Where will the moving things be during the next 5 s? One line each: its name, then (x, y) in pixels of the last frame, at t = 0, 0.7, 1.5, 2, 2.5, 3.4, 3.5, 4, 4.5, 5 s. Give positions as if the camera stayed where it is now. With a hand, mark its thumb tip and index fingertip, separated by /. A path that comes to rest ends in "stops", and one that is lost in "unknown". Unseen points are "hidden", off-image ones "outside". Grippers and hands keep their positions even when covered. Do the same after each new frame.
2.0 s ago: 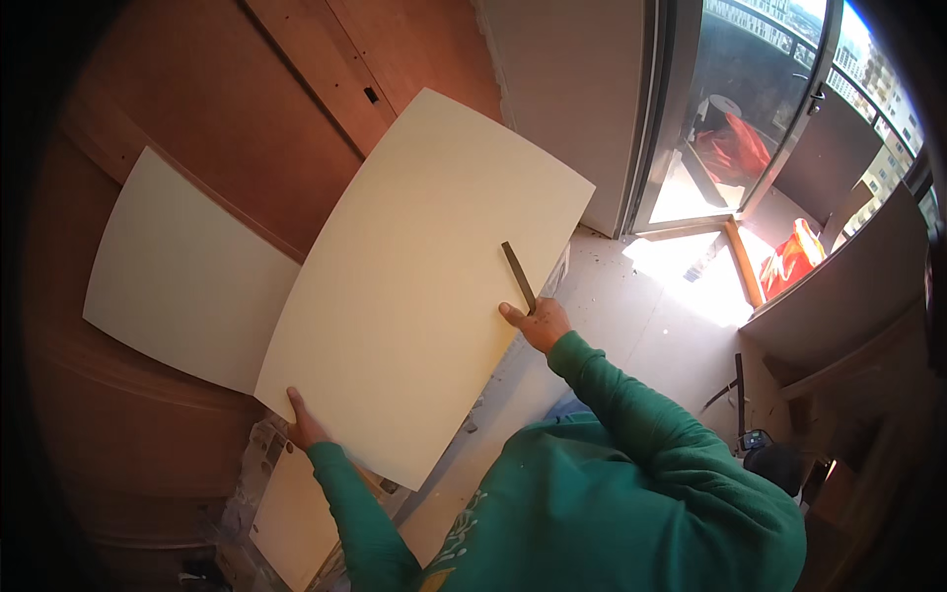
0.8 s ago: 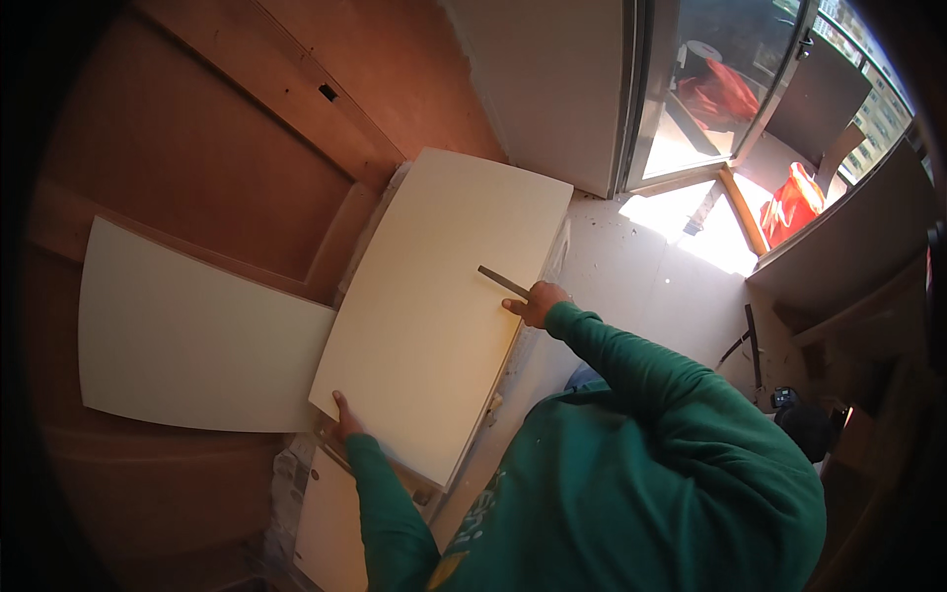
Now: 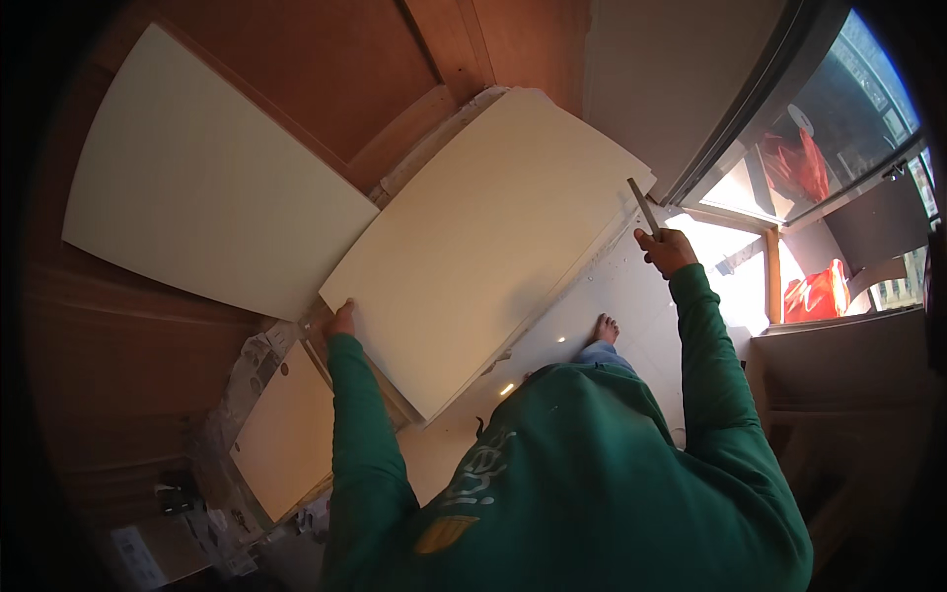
large cream laminated panel: (473, 241) (469, 240) (472, 246) (448, 250) stops
metal file with black and yellow handle: (654, 226) (651, 160) (634, 159) (661, 167) (440, 323) (401, 355) (398, 357) (405, 371) (461, 361) (462, 317)
left hand: (342, 305)/(336, 316) (399, 356)/(345, 367) (438, 414)/(390, 405) (403, 411)/(388, 424) (432, 374)/(442, 369) (429, 375)/(448, 368) (433, 377)/(450, 368) (437, 372)/(455, 364) (431, 371)/(455, 362) (423, 379)/(428, 378)
right hand: (623, 234)/(634, 252) (641, 164)/(646, 167) (626, 167)/(639, 168) (646, 139)/(631, 143) (400, 301)/(449, 324) (370, 359)/(409, 358) (372, 366)/(409, 366) (388, 385)/(417, 386) (459, 381)/(456, 368) (467, 322)/(470, 313)

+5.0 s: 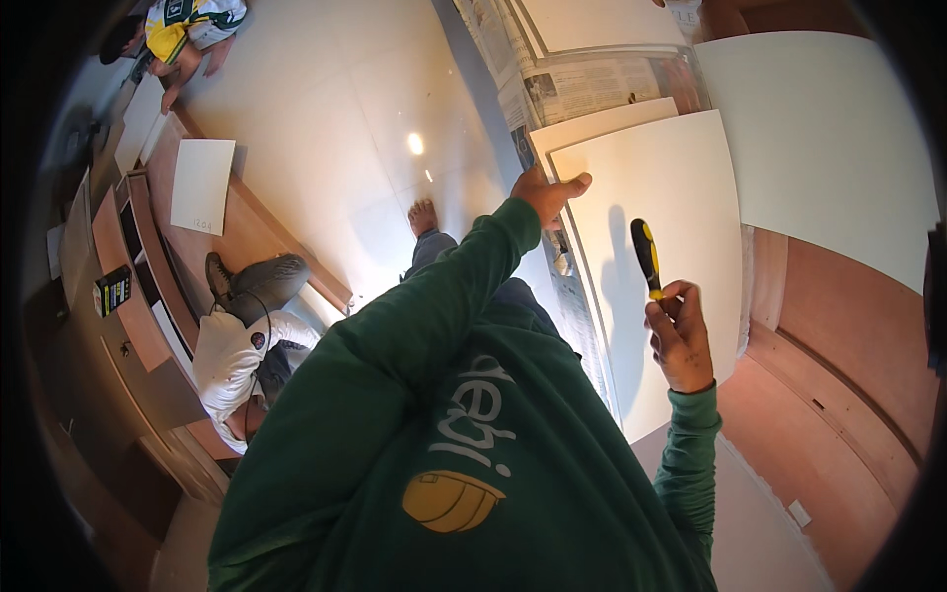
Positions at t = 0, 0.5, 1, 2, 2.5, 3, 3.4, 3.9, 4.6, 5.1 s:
metal file with black and yellow handle: (657, 300) (658, 258) (641, 255) (630, 248) (631, 256) (635, 268) (628, 256) (649, 279) (642, 273) (637, 401)
left hand: (591, 182)/(570, 169) (599, 183)/(583, 178) (598, 184)/(583, 185) (600, 195)/(574, 192) (600, 204)/(569, 199) (597, 196)/(585, 198) (594, 199)/(586, 194) (593, 204)/(566, 198) (591, 225)/(573, 198) (577, 209)/(552, 191)
right hand: (653, 305)/(654, 308) (640, 250)/(658, 259) (621, 244)/(643, 254) (605, 244)/(629, 266) (609, 246)/(627, 264) (616, 246)/(636, 277) (604, 238)/(627, 265) (604, 246)/(619, 277) (616, 249)/(631, 292) (633, 378)/(630, 399)

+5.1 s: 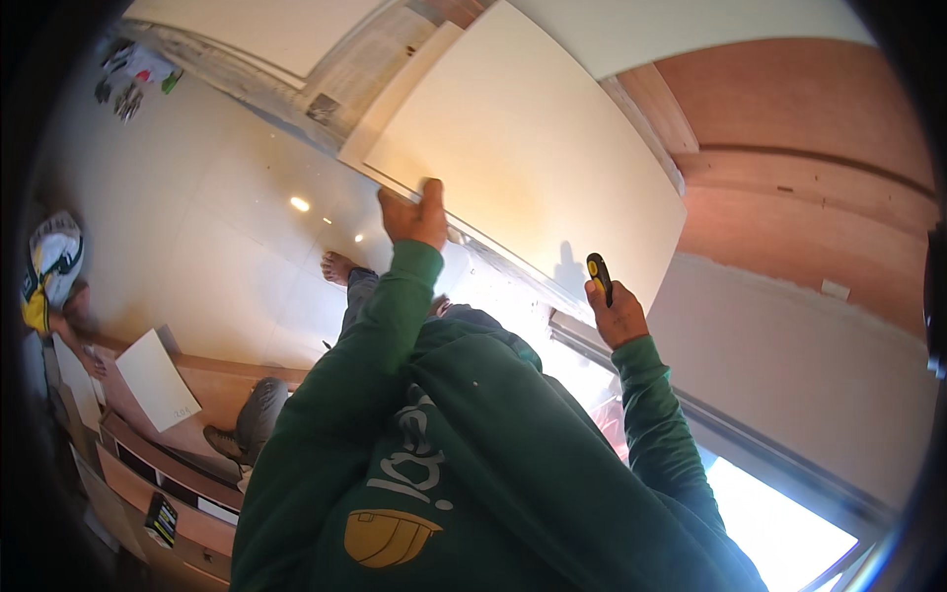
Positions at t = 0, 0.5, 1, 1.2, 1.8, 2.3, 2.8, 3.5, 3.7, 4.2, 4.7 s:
metal file with black and yellow handle: (610, 300) (638, 367) (637, 331) (636, 329) (636, 326) (637, 326) (635, 331) (644, 379) (643, 394) (653, 366) (651, 339)
left hand: (431, 180)/(402, 180) (511, 242)/(490, 248) (599, 291)/(567, 293) (604, 292)/(572, 295) (598, 292)/(570, 289) (600, 300)/(573, 287) (602, 303)/(574, 285) (623, 382)/(638, 364) (642, 395)/(652, 385) (653, 353)/(648, 337) (553, 269)/(519, 268)
right hand: (590, 285)/(603, 302) (634, 357)/(634, 366) (629, 325)/(632, 333) (628, 323)/(633, 330) (624, 325)/(629, 333) (623, 329)/(637, 331) (618, 323)/(628, 340) (648, 353)/(636, 356) (632, 366)/(613, 369) (638, 372)/(637, 365) (644, 330)/(641, 322)

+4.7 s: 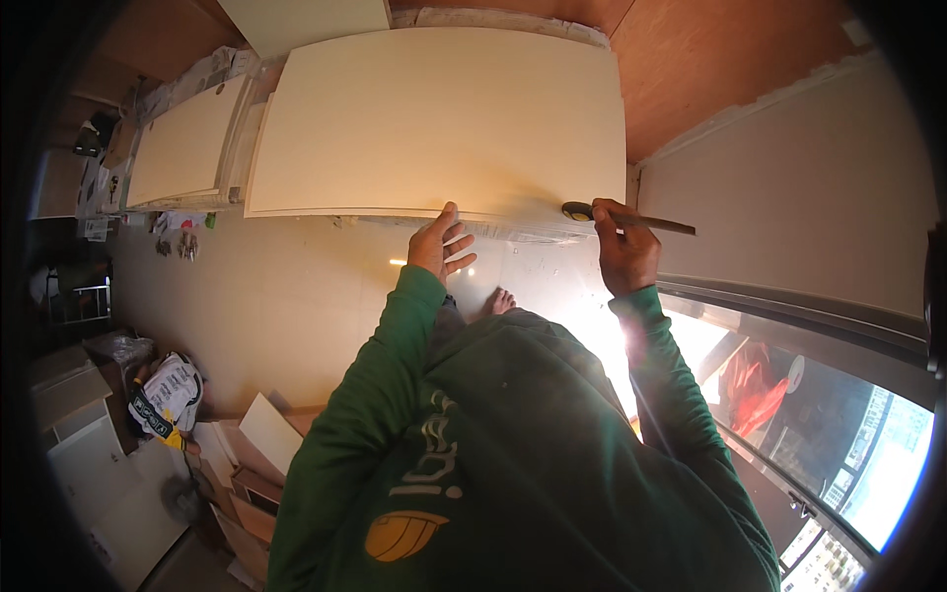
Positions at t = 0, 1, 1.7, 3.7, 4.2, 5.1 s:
large cream laminated panel: (444, 118) (444, 118) (442, 135) (432, 82) outside hidden
metal file with black and yellow handle: (627, 219) (637, 217) (646, 208) (817, 168) hidden hidden
left hand: (446, 202)/(453, 220) (452, 201)/(457, 215) (271, 166)/(250, 177) (427, 143)/(436, 97) (235, 121)/(202, 66) unknown
right hand: (600, 211)/(600, 204) (612, 206)/(609, 200) (639, 203)/(633, 210) (821, 147)/(787, 167) unknown

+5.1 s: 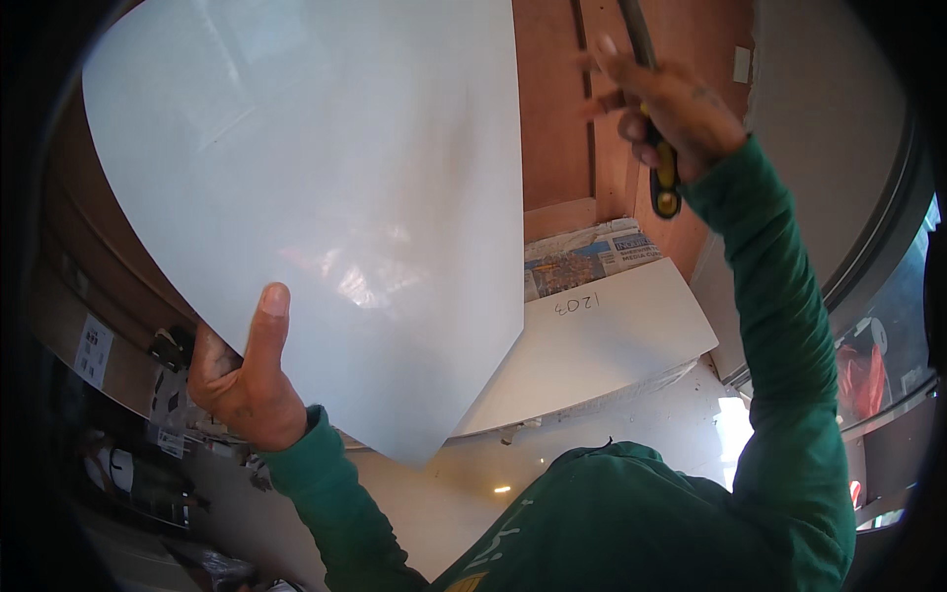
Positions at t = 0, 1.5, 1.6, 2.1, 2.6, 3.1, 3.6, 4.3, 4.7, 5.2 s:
large cream laminated panel: (326, 185) (561, 360) (565, 364) (548, 357) (548, 358) (544, 339) (539, 331) stops
metal file with black and yellow handle: (651, 92) (536, 270) (546, 273) (545, 273) (549, 269) (537, 276) (629, 301) (499, 386) (493, 399) (494, 387)
left hand: (264, 287)/(247, 272) (535, 457)/(543, 447) (535, 455)/(545, 445) (527, 440)/(543, 440) (528, 427)/(542, 436) (520, 398)/(536, 406) (434, 422)/(447, 427) (459, 411)/(466, 413) stops
right hand: (612, 100)/(609, 138) (541, 276)/(562, 270) (543, 282)/(565, 276) (543, 277)/(566, 273) (549, 281)/(564, 272) (532, 279)/(537, 281) (611, 301)/(617, 319) (481, 397)/(485, 395) stops

